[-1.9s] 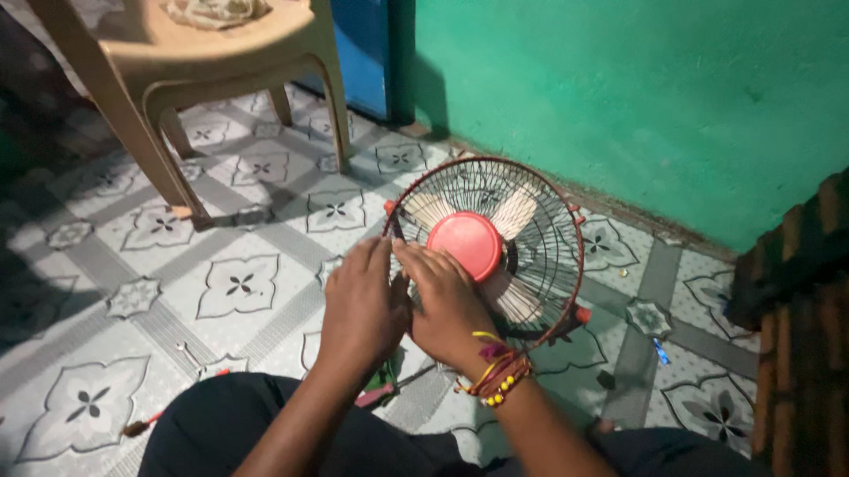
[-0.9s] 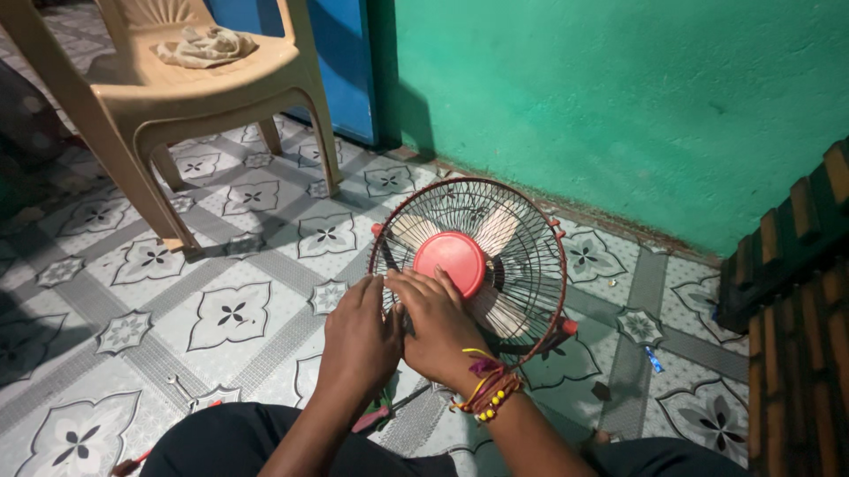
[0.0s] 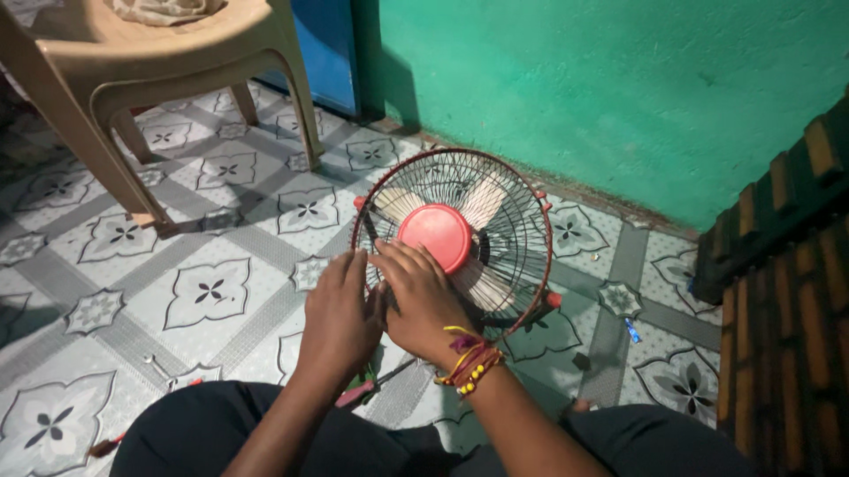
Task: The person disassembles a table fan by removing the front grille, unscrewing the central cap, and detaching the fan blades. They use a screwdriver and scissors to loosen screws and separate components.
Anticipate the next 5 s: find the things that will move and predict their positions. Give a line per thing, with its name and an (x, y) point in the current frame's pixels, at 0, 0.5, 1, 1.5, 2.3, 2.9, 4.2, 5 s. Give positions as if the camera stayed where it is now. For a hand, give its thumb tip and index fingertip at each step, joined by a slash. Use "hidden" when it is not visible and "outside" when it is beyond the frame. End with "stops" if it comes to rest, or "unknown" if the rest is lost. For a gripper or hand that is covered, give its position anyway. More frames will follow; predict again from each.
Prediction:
red plastic rim ring: (452, 244) (450, 251) (448, 253) (451, 252) (445, 253) (449, 248) (451, 229) (448, 214)
left hand: (382, 289)/(359, 252) (387, 303)/(371, 261) (381, 298)/(351, 263) (386, 289)/(353, 280) (382, 309)/(360, 304) (397, 339)/(374, 314) (390, 266)/(366, 213) (406, 290)/(369, 233)
right hand: (385, 296)/(373, 252) (461, 245)/(456, 209) (552, 253)/(550, 238) (555, 241)/(546, 231) (545, 250)/(541, 225) (496, 264)/(534, 213) (503, 292)/(529, 204) (520, 233)/(533, 202)

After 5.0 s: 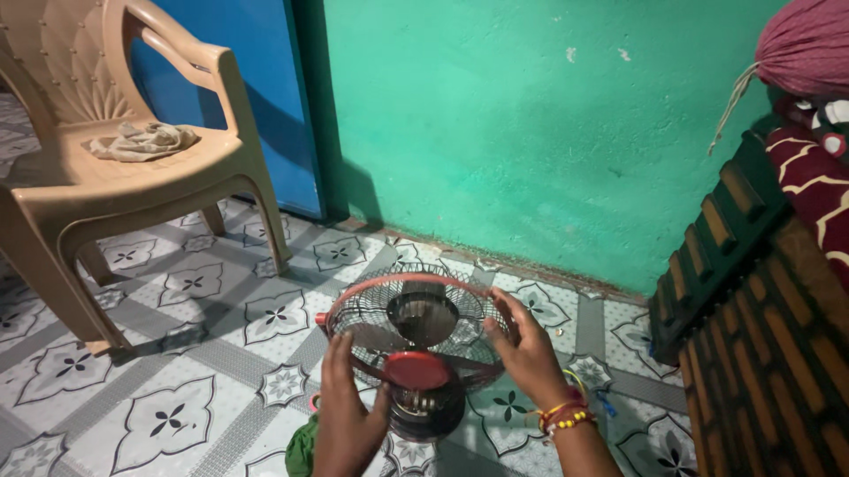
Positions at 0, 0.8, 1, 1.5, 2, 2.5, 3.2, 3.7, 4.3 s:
table fan with red cap: (421, 344) (434, 348) (433, 333) (416, 331) (416, 330) (442, 331) (446, 330) (441, 333) (456, 333)
red plastic rim ring: (418, 311) (434, 346) (433, 330) (414, 327) (414, 326) (440, 325) (445, 324) (441, 328) (455, 330)
pink-handled screwdriver: outside outside outside outside outside outside hidden hidden (357, 443)
left hand: (384, 390)/(345, 337) (383, 368)/(337, 361) (348, 319)/(325, 329) (377, 361)/(342, 361) (379, 368)/(340, 363) (357, 329)/(360, 336) outside outside/(332, 468) (348, 455)/(336, 443)
right hand: (484, 323)/(493, 291) (503, 309)/(515, 342) (501, 323)/(496, 356) (443, 374)/(430, 381) (491, 323)/(472, 337) (486, 377)/(453, 386) (446, 393)/(423, 405) (426, 408)/(416, 408) (485, 396)/(477, 398)

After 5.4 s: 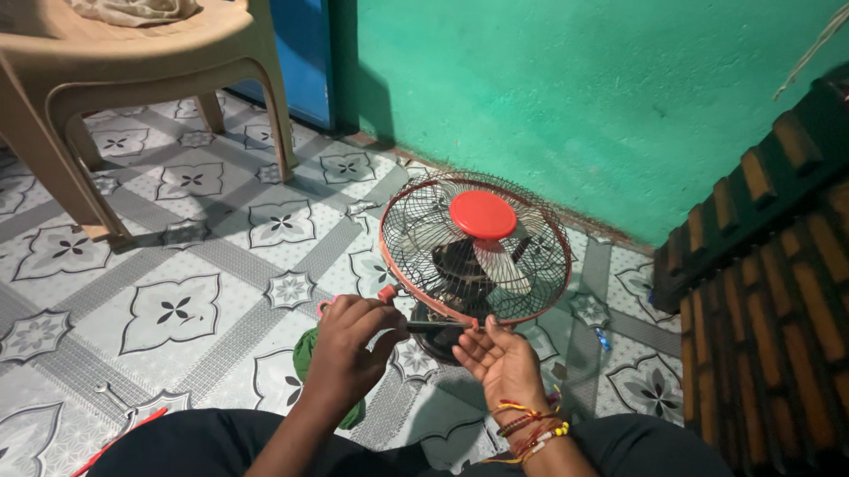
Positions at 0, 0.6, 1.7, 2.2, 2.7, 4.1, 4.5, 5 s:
left hand: (402, 335)/(398, 323) (407, 339)/(398, 322) (407, 333)/(405, 317) (416, 339)/(399, 305) (427, 344)/(398, 311) (410, 323)/(406, 310) (412, 329)/(411, 321) (411, 323)/(405, 316)

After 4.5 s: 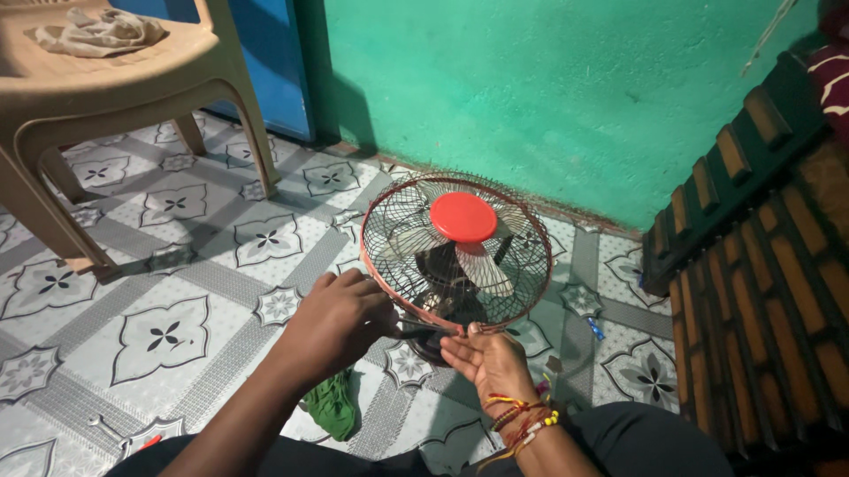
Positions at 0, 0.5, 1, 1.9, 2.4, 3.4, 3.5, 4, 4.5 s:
left hand: (391, 335)/(390, 327) (389, 330)/(384, 323) (398, 346)/(385, 321) (397, 353)/(391, 314) (407, 338)/(383, 313) (389, 327)/(381, 323) (405, 354)/(386, 312) (399, 353)/(379, 314) (393, 319)/(375, 311)

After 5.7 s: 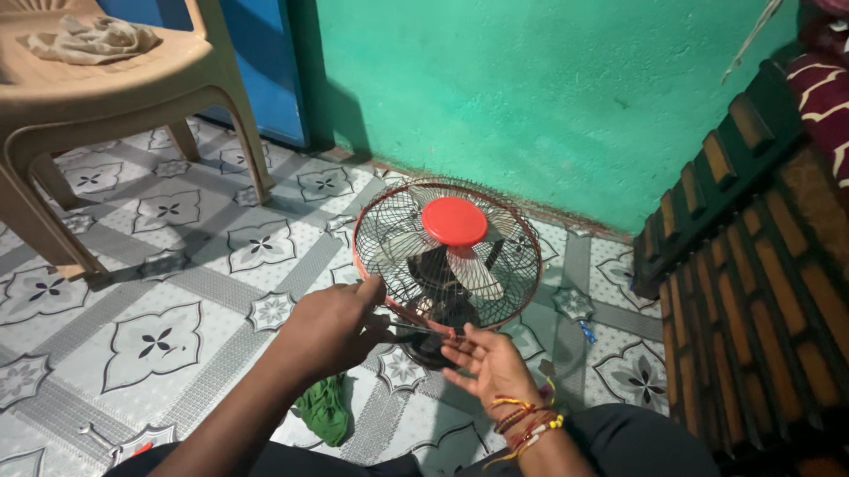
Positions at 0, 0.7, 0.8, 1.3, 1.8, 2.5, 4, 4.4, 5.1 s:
pink-handled screwdriver: (394, 325) (397, 324) (397, 323) (397, 326) (396, 327) (400, 358) (393, 347) (380, 355) (325, 338)
left hand: (386, 335)/(371, 303) (386, 330)/(374, 313) (384, 327)/(377, 313) (388, 346)/(379, 314) (391, 347)/(379, 308) (417, 360)/(414, 368) (423, 339)/(408, 362) (408, 351)/(397, 374) (355, 331)/(355, 347)
right hand: (471, 326)/(462, 332) (477, 338)/(471, 337) (476, 338)/(471, 337) (475, 340)/(471, 339) (475, 338)/(472, 339) (476, 338)/(468, 343) (497, 335)/(498, 335) (505, 333)/(509, 334) (560, 285)/(563, 286)

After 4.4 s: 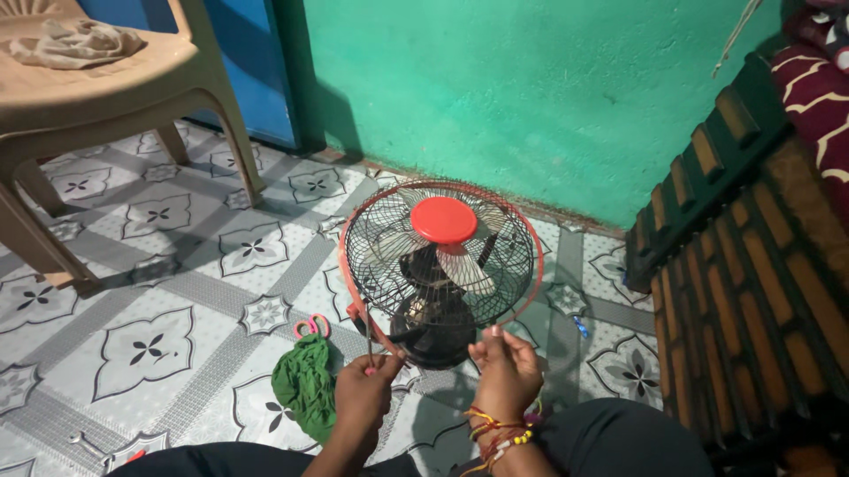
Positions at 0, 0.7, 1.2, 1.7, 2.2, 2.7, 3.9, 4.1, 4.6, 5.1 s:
red plastic rim ring: (442, 268) (430, 245) (349, 204) (266, 309) (274, 322) (257, 377) (254, 383) (252, 381) (255, 389) (261, 387)
pink-handled screwdriver: (370, 355) (314, 340) (283, 341) (293, 379) (295, 387) (376, 431) (287, 370) (314, 375) (302, 398) (314, 376)
left hand: (399, 351)/(388, 374) (345, 332)/(345, 348) (306, 338)/(317, 347) (317, 376)/(324, 386) (318, 386)/(328, 398) (384, 434)/(376, 432) (317, 367)/(289, 357) (338, 374)/(311, 370) (336, 382)/(303, 382) (337, 372)/(311, 364)
right hand: (496, 331)/(501, 331) (551, 281)/(554, 282) (430, 281)/(424, 276) (362, 363)/(362, 362) (371, 358)/(373, 353) (372, 363)/(371, 349) (376, 371)/(373, 353) (377, 372)/(373, 352) (383, 354)/(372, 353) (382, 355)/(374, 347)

